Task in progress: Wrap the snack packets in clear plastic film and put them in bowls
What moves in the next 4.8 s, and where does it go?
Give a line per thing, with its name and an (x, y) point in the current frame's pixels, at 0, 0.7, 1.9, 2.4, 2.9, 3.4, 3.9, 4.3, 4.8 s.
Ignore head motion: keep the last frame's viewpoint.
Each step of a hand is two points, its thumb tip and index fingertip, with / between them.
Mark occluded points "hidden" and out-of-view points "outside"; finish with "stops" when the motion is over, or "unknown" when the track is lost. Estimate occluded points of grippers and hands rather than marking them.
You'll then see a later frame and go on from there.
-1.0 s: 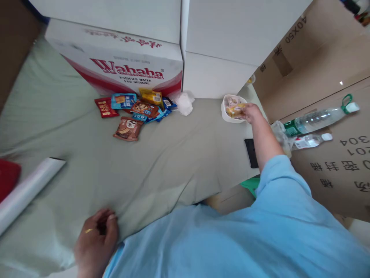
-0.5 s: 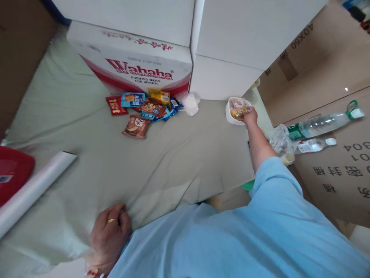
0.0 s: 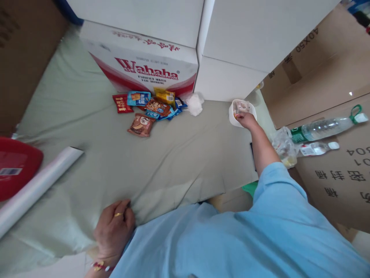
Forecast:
clear plastic film sheet: hidden (193, 104) (181, 173) (173, 170) (180, 170) (180, 172) (184, 163) (169, 171) (167, 164)
left hand: (127, 208)/(129, 199) (127, 208)/(131, 202) (159, 174)/(165, 180) (167, 182)/(168, 180) (154, 186)/(152, 179) (165, 178)/(168, 179) (159, 176)/(168, 172) (122, 169)/(132, 169) (132, 170)/(123, 155)

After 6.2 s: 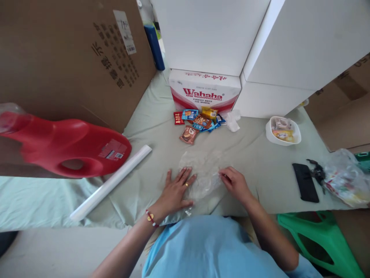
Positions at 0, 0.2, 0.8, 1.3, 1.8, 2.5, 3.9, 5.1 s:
brown snack packet: (189, 135) (189, 135) (189, 135) (189, 135) (189, 135) (205, 141) (218, 169) (217, 169)
clear plastic film sheet: (202, 175) (209, 179) (211, 180) (223, 176) (213, 175) (209, 179) (216, 171) (216, 165)
left hand: (193, 199)/(196, 176) (191, 206)/(195, 177) (188, 202)/(195, 175) (213, 176)/(219, 170) (205, 179)/(206, 164) (208, 182)/(206, 164) (192, 199)/(196, 195) (213, 178)/(219, 170)
right hand: (221, 177)/(217, 177) (237, 196)/(232, 197) (226, 195)/(218, 188) (200, 202)/(193, 198) (231, 179)/(223, 177) (208, 136)/(205, 136) (237, 200)/(232, 191) (225, 165)/(220, 162)

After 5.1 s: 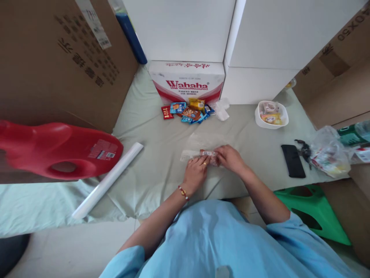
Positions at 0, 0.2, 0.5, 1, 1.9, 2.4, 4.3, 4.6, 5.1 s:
brown snack packet: (209, 158) (210, 157) (210, 157) (210, 159) (209, 157) (206, 157) (262, 110) stops
clear plastic film sheet: (207, 154) (207, 151) (206, 154) (210, 159) (214, 158) (205, 156) (262, 110) stops
left hand: (205, 166)/(211, 159) (207, 165)/(211, 159) (206, 166)/(211, 160) (182, 152)/(182, 147) (211, 167)/(216, 160) (210, 171)/(214, 165) (181, 184)/(185, 181) stops
right hand: (216, 153)/(211, 151) (216, 140)/(216, 130) (211, 147)/(207, 148) (214, 166)/(204, 163) (227, 158)/(224, 153) (211, 155)/(210, 157) (259, 105)/(259, 105) (265, 100)/(264, 96) (221, 111)/(222, 110)

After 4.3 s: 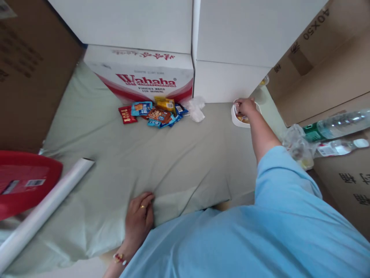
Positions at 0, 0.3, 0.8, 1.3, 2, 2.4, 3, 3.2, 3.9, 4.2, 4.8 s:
clear plastic film sheet: (197, 114) (197, 114) (195, 114) (194, 160) (176, 190) (172, 187) (174, 184) (175, 183) (181, 191) (178, 185) (178, 184)
left hand: (150, 202)/(156, 197) (151, 202)/(156, 197) (151, 203)/(157, 198) (154, 196)/(160, 193) (178, 195)/(178, 185) (173, 193)/(175, 194) (168, 190)/(166, 192) (164, 189)/(160, 191) (166, 198)/(167, 194) (171, 195)/(172, 195) (160, 191)/(167, 193)
right hand: (236, 104)/(236, 103) (241, 99)/(240, 95) (196, 111)/(197, 110) (200, 149)/(199, 149) (179, 183)/(182, 179) (186, 177)/(191, 179) (185, 184)/(189, 183) (188, 181)/(192, 181) (196, 182)/(198, 183) (193, 179)/(196, 179) (194, 175)/(194, 173)

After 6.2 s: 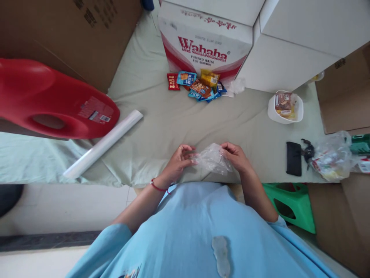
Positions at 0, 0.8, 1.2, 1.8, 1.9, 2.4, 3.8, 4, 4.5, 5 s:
clear plastic film sheet: (212, 159) (211, 151) (208, 153) (206, 145) (201, 145) (193, 143) (189, 146) (192, 144) (200, 144) (198, 147)
left hand: (194, 163)/(191, 152) (205, 159)/(202, 162) (197, 157)/(194, 160) (174, 145)/(172, 147) (169, 139)/(167, 140) (168, 139)/(168, 141) (163, 142)/(167, 150) (163, 143)/(160, 144) (187, 150)/(185, 135) (180, 144)/(180, 133)
right hand: (220, 150)/(219, 152) (226, 148)/(226, 143) (221, 159)/(219, 159) (242, 154)/(241, 153) (234, 158)/(233, 157) (217, 148)/(218, 150) (208, 143)/(209, 135) (216, 141)/(218, 135) (236, 141)/(242, 133) (217, 136)/(219, 133)

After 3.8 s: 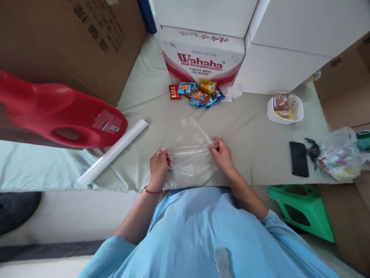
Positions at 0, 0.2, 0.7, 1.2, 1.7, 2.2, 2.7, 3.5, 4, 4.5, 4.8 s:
clear plastic film sheet: (191, 151) (194, 148) (201, 148) (200, 151) (202, 154) (203, 153) (204, 152) (200, 153) (201, 152) (199, 156) (195, 157)
yellow snack packet: (208, 86) (208, 86) (208, 86) (208, 86) (208, 86) (208, 86) (208, 86) (208, 86) (214, 87) (197, 142) (198, 143)
left hand: (166, 147)/(170, 155) (166, 149)/(163, 150) (190, 155)/(187, 140) (182, 150)/(182, 139) unknown
right hand: (209, 146)/(210, 139) (217, 144)/(219, 139) (236, 143)/(242, 136) (217, 139)/(220, 137) (237, 139)/(236, 130) (232, 151)/(230, 142) (231, 123)/(236, 120) (224, 115)/(224, 111) (219, 86)/(220, 91) (205, 139)/(207, 131) (201, 149)/(199, 133)

